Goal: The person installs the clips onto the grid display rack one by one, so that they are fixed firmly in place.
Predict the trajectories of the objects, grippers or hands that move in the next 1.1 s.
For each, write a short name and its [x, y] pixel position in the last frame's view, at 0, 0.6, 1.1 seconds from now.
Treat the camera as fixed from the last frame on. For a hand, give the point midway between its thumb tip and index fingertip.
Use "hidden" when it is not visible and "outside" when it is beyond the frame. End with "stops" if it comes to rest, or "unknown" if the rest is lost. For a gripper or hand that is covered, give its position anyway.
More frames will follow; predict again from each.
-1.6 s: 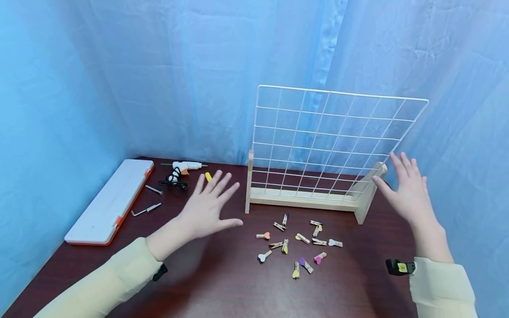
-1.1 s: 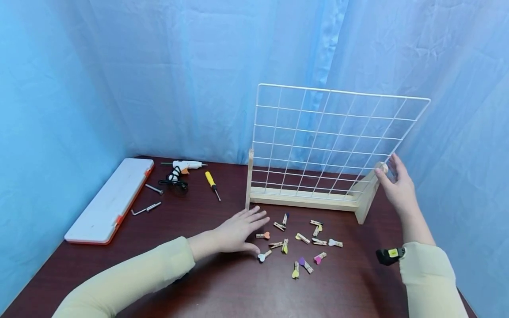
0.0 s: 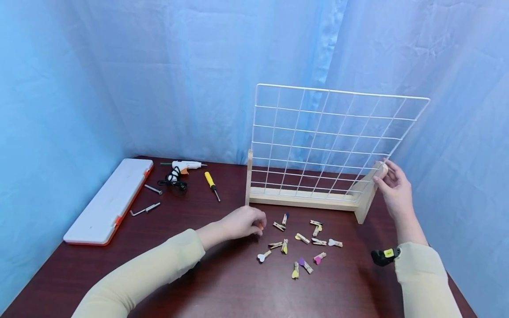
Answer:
wooden clip with orange heart: [261, 228] [256, 176] [243, 146]
left hand: [266, 228] [258, 171] [243, 142]

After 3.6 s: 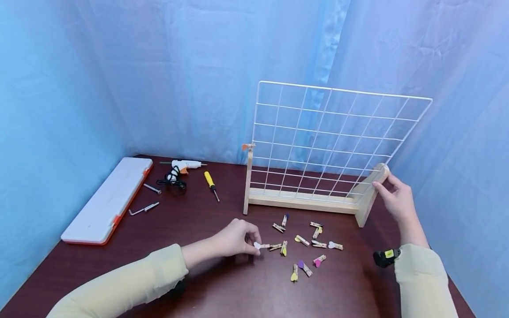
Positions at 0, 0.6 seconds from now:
wooden clip with white heart: [261, 246] [250, 168]
left hand: [264, 247] [252, 165]

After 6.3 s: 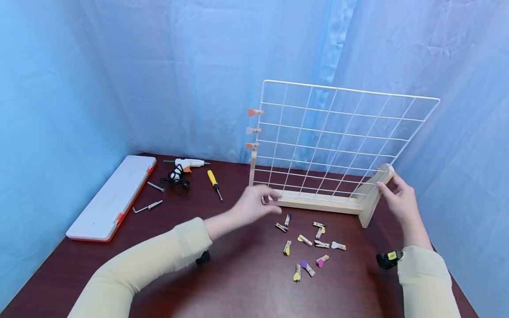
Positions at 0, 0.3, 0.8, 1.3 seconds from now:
left hand: [286, 203] [293, 240] [293, 253] [291, 242]

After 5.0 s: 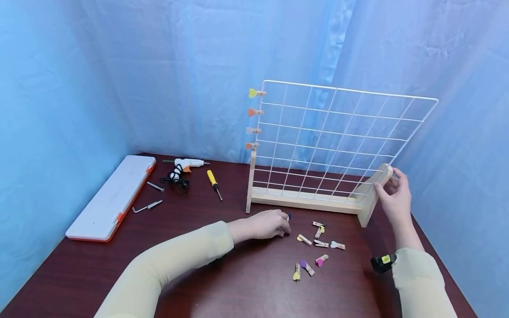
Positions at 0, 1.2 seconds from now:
wooden clip with pale pink heart: [284, 231] [279, 194]
left hand: [290, 233] [287, 196]

